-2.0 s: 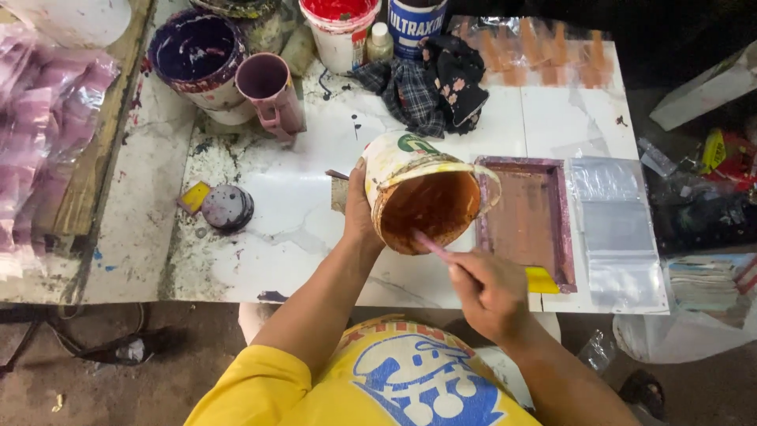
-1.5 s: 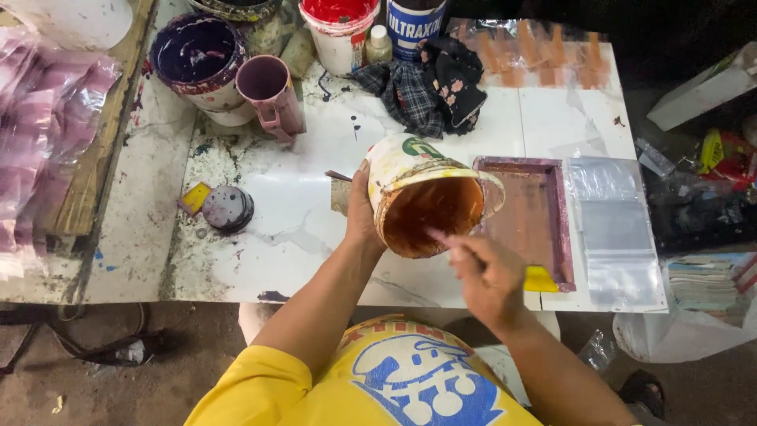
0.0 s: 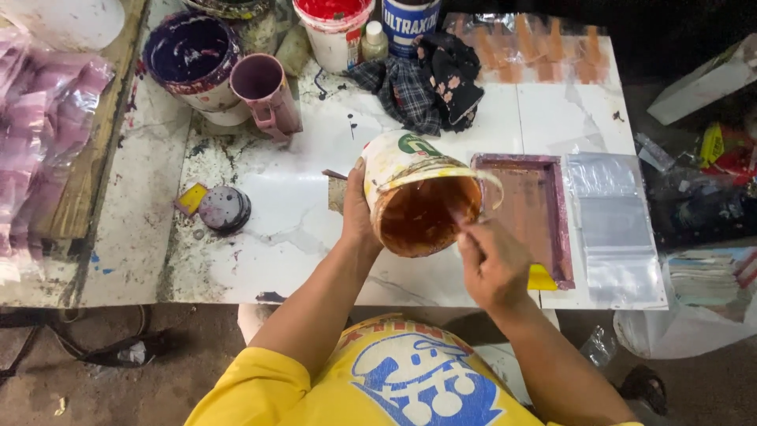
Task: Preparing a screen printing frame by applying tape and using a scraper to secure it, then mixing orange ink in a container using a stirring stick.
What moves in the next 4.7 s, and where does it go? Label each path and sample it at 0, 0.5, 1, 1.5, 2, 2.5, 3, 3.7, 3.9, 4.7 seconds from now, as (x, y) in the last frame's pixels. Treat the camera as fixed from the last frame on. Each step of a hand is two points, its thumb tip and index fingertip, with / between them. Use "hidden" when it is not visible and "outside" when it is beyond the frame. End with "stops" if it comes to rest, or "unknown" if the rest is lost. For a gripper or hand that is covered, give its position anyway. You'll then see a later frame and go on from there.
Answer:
pink stirring stick: (462, 219) (448, 236) (448, 240) (459, 226) (470, 219) (462, 220) (455, 232) (456, 226) (450, 237) (446, 242)
left hand: (371, 161)/(378, 153) (363, 157)/(376, 151) (371, 160)/(383, 155) (371, 162)/(392, 158) (366, 159)/(392, 159) (366, 157)/(393, 158) (367, 157)/(386, 154) (369, 158)/(386, 155) (369, 155)/(392, 154) (369, 164)/(380, 158)
right hand: (461, 234)/(461, 227) (467, 247)/(460, 244) (449, 246)/(448, 244) (460, 238)/(462, 235) (470, 231)/(468, 226) (468, 239)/(466, 229) (459, 243)/(456, 237) (468, 237)/(461, 231) (453, 246)/(452, 246) (455, 249)/(450, 246)

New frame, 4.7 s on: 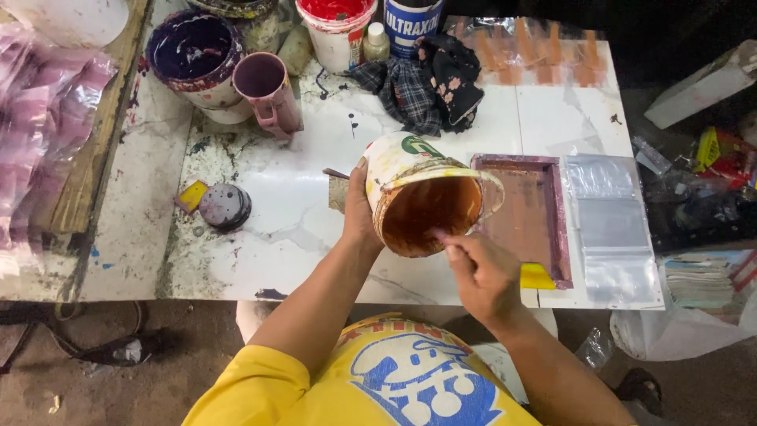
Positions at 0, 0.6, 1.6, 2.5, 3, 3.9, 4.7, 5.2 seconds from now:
pink stirring stick: (445, 238) (443, 234) (458, 224) (455, 220) (439, 239) (439, 239) (445, 242) (462, 213)
right hand: (454, 245)/(449, 242) (459, 241)/(451, 240) (455, 234)/(458, 227) (454, 230)/(449, 222) (442, 247)/(433, 242) (443, 243)/(433, 238) (466, 264)/(460, 256) (461, 239)/(463, 230)

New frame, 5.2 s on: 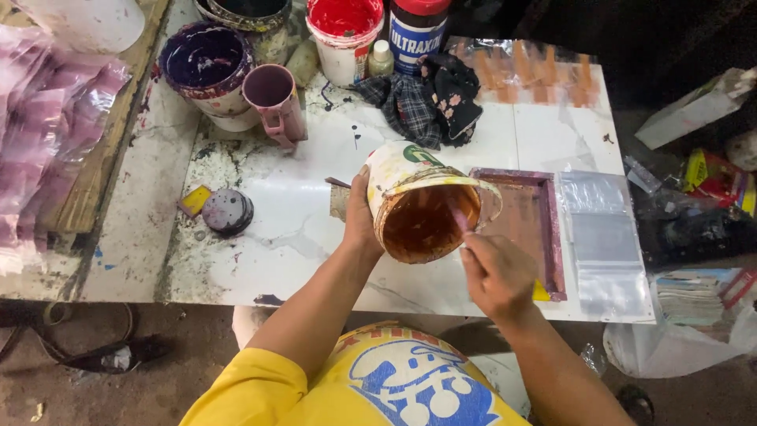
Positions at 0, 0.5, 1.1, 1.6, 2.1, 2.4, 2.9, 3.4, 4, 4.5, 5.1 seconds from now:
white bucket of orange ink: (422, 202) (427, 205) (418, 203) (418, 203) (417, 199) (422, 198) (420, 197) (423, 198) (433, 199) (424, 192) (427, 183)
pink stirring stick: (462, 222) (461, 216) (445, 245) (466, 246) (479, 232) (469, 233) (475, 230) (481, 231) (466, 224) (462, 231) (485, 209)
left hand: (372, 170)/(379, 165) (376, 173)/(380, 167) (365, 168)/(388, 165) (370, 169)/(394, 164) (366, 168)/(379, 163) (370, 166)/(373, 162) (369, 165)/(372, 162) (367, 163)/(375, 157) (377, 166)/(385, 160) (369, 162)/(376, 158) (367, 148)/(384, 144)
right hand: (462, 247)/(463, 239) (463, 227)/(458, 219) (455, 251)/(451, 249) (480, 269)/(474, 262) (523, 269)/(516, 259) (480, 249)/(478, 240) (518, 253)/(506, 246) (527, 245)/(518, 241) (466, 230)/(464, 227) (469, 237)/(468, 236) (551, 228)/(540, 227)

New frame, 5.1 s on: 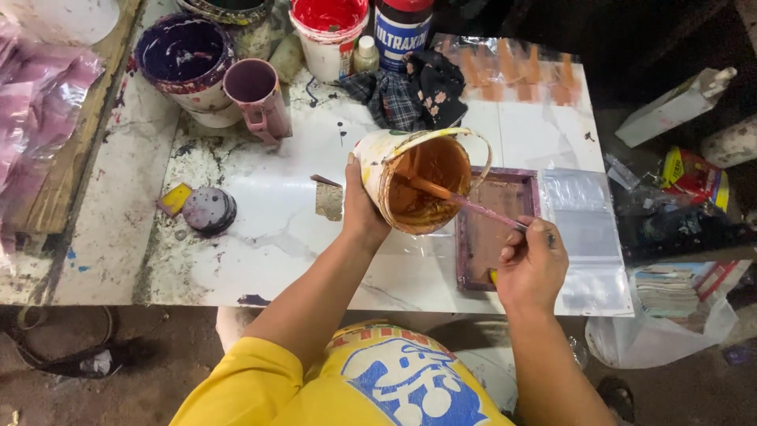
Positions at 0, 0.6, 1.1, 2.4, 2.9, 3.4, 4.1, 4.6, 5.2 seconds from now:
white bucket of orange ink: (413, 181) (429, 183) (429, 182) (383, 180) (386, 183) (388, 183) (395, 182) (406, 181) (380, 175)
pink stirring stick: (471, 206) (492, 208) (489, 211) (538, 222) (534, 222) (536, 222) (573, 221) (495, 214) (393, 226)
left hand: (352, 146)/(370, 142) (372, 152)/(393, 153) (372, 155)/(381, 153) (328, 155)/(349, 149) (327, 154)/(356, 152) (331, 151)/(362, 150) (337, 154)/(365, 159) (344, 161)/(373, 159) (307, 147)/(357, 142)
right hand: (534, 224)/(525, 224) (555, 230)/(544, 236) (554, 233)/(544, 232) (573, 238)/(568, 239) (560, 233)/(555, 235) (565, 232)/(559, 236) (628, 259)/(616, 258) (563, 233)/(557, 237) (411, 209)/(411, 183)

